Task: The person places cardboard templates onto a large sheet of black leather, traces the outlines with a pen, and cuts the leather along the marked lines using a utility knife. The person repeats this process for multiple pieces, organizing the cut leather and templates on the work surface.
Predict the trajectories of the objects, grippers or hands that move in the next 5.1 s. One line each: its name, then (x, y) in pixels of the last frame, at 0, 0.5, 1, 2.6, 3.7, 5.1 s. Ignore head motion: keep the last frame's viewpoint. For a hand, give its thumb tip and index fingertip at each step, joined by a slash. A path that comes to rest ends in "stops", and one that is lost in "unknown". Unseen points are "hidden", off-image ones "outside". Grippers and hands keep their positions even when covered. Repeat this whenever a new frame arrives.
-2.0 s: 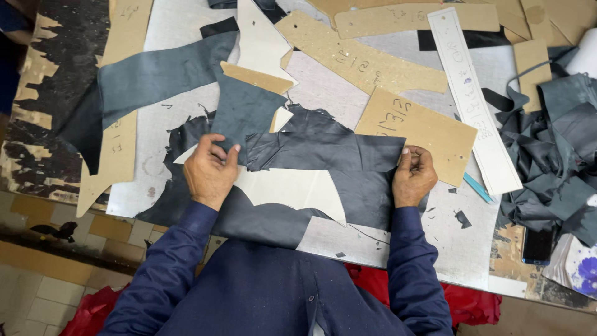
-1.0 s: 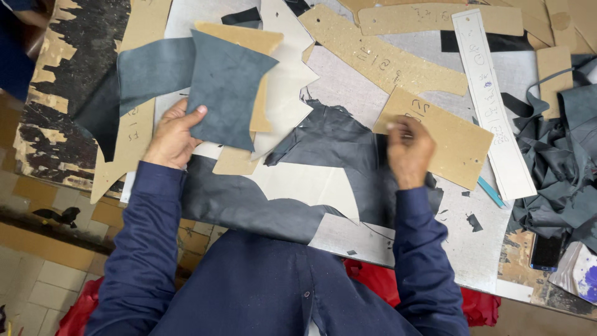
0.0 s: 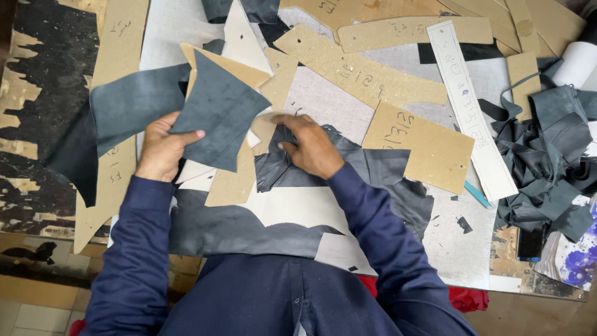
grey leather panel stacked on templates: (218, 108) (189, 121) stops
long dark leather strip: (350, 166) (332, 168) (348, 173) (290, 131) (253, 142) (248, 159)
straight cardboard strip template: (259, 126) (259, 126) (259, 126) (285, 129) (257, 141) (258, 147)
large notched cardboard template: (336, 9) (336, 9) (336, 9) (336, 9) (424, 15) (412, 36)
left hand: (201, 135)/(198, 114) (239, 176)/(224, 150) (299, 201)/(284, 169) (271, 172)/(273, 143) (249, 173)/(243, 156) (244, 175)/(239, 158)
right hand: (285, 148)/(279, 124) (310, 185)/(314, 164) (301, 183)/(295, 165) (343, 29)/(338, 34) outside (470, 10)/(467, 15)

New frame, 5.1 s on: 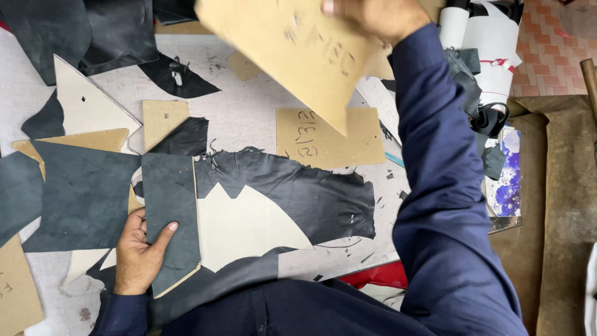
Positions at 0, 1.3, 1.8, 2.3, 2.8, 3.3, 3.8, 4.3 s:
long dark leather strip: (173, 207) (168, 207) (161, 199) (167, 207) (171, 209) stops
straight cardboard strip template: (173, 196) (168, 193) (157, 185) (168, 193) (170, 197) stops
long white card strip with printed back: (378, 101) (378, 101) (378, 101) (379, 80) (420, 36) (279, 19) (287, 13) (298, 17)
large notched cardboard template: (294, 42) (305, 41) (286, 48) (286, 48) (286, 48) (279, 25) (298, 17) (308, 22)
rectangular cardboard template: (329, 137) (295, 69) (260, 54) (260, 54) (260, 54) (261, 56) (277, 49) (288, 48)
curved cardboard template: (252, 63) (260, 31) (247, 15) (247, 15) (247, 15) (238, 5) (243, 10) (249, 15)
left hand: (173, 226)/(162, 210) (169, 227)/(158, 212) (164, 230)/(149, 214) (170, 228)/(160, 214) (171, 226)/(161, 210) stops
right hand: (336, 7)/(338, 10) (290, 38)/(302, 9) (317, 7)/outside (359, 94)/(381, 76) (399, 20)/(402, 8) (273, 86)/(276, 41) (307, 58)/(288, 40) (255, 91)/(238, 25)

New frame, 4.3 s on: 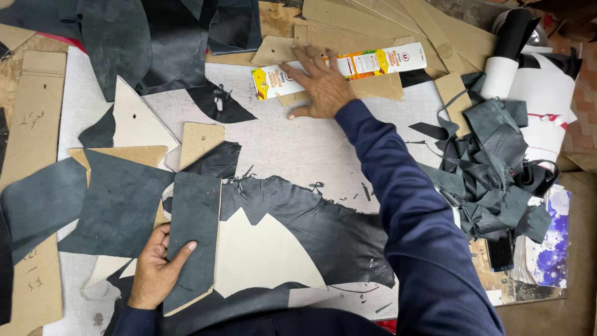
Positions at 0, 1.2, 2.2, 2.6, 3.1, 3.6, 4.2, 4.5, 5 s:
long dark leather strip: (196, 227) (204, 219) (277, 158) stops
straight cardboard strip template: (196, 217) (208, 209) (280, 143) stops
white bat-shaped template: (252, 254) (252, 254) (252, 254) (252, 254) (252, 254) (252, 254) (244, 254) (264, 245) (264, 245)
long white card strip with printed back: (340, 69) (380, 101) (366, 107) (373, 119) (375, 141) (345, 207) stops
large notched cardboard template: (350, 63) (381, 88) (366, 104) stops
rectangular cardboard template: (326, 86) (347, 101) (339, 107) (339, 107) (339, 107) (339, 107) hidden hidden hidden
curved cardboard template: (294, 52) (332, 114) (323, 127) stops
small black leather scrap: (220, 104) (220, 104) (219, 101) (220, 105) (228, 107) (331, 256) hidden hidden hidden
left hand: (192, 244)/(186, 229) (197, 231)/(196, 212) (226, 115)/(225, 101) (228, 116)/(229, 98) (234, 127)/(226, 121) (280, 282)/(277, 263) (208, 286)/(187, 253) (226, 280)/(207, 250) (190, 278)/(192, 256)
right hand: (289, 124)/(282, 62) (294, 178)/(303, 141) (306, 180)/(314, 153) (308, 182)/(317, 156) (329, 179)/(332, 163) (335, 252)/(326, 241) (320, 285)/(322, 270) (340, 271)/(340, 261) (356, 273)/(347, 262)

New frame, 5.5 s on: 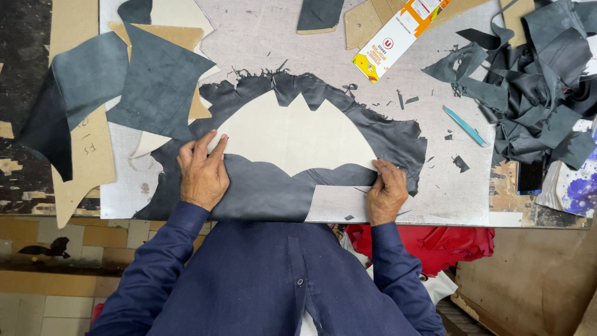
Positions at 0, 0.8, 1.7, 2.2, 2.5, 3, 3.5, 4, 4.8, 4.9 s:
white bat-shaped template: (295, 136) (295, 138) (301, 142) (303, 143) (304, 143) (300, 144) (308, 142) stops
left hand: (220, 159)/(226, 138) (215, 159)/(219, 144) (215, 159)/(228, 144) (214, 161)/(226, 147) (212, 162)/(223, 154) (208, 163)/(221, 154) (215, 160)/(228, 147) (215, 160)/(227, 148) stops
right hand: (382, 173)/(376, 163) (394, 179)/(403, 165) (385, 179)/(381, 174) (389, 182)/(383, 177) (422, 190)/(434, 179) (415, 184)/(438, 170) (388, 181)/(386, 174) (388, 180)/(386, 174) (382, 186)/(387, 179) (383, 186)/(388, 179)

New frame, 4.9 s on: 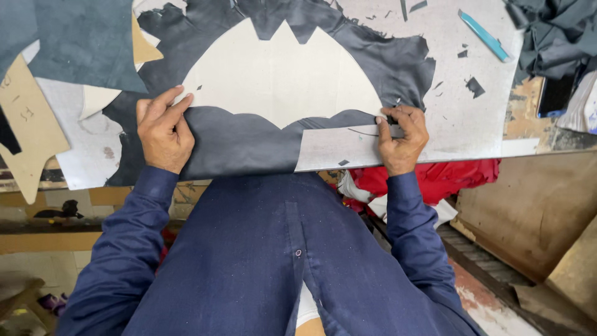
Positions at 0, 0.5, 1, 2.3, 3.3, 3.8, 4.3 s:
teal utility knife: (483, 35) (483, 35) (483, 35) (451, 47) (170, 82) (172, 81) (199, 41)
left hand: (178, 112)/(191, 97) (181, 108)/(194, 93) (181, 107)/(194, 92) (289, 110)/(250, 46) (293, 106)/(265, 75) (301, 109)/(279, 101) (291, 108)/(262, 61)
right hand: (380, 120)/(386, 111) (385, 116)/(383, 108) (388, 116)/(383, 108) (462, 73)/(459, 48) (195, 76)/(167, 80) (187, 83)/(163, 87) (217, 49)/(192, 43)

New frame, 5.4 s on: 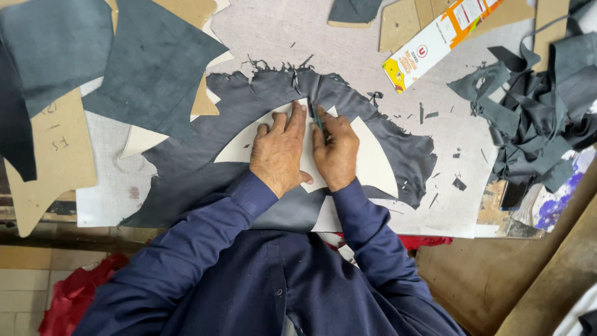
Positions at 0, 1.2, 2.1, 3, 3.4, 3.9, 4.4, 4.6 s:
white bat-shaped template: (310, 149) (310, 152) (312, 152) (319, 154) stops
teal utility knife: (318, 119) (321, 124) (333, 110) (344, 122) (346, 137) (350, 145) (350, 141) (349, 140)
left hand: (306, 182)/(299, 109) (306, 186)/(299, 106) (310, 187)/(301, 106) (307, 184)/(328, 115) stops
right hand: (316, 126)/(319, 106) (330, 135)/(319, 120) (351, 120)/(332, 108) (339, 128)/(344, 111) (341, 140)/(345, 123) (347, 147)/(347, 131) (344, 144)/(348, 130) (344, 142)/(347, 129)

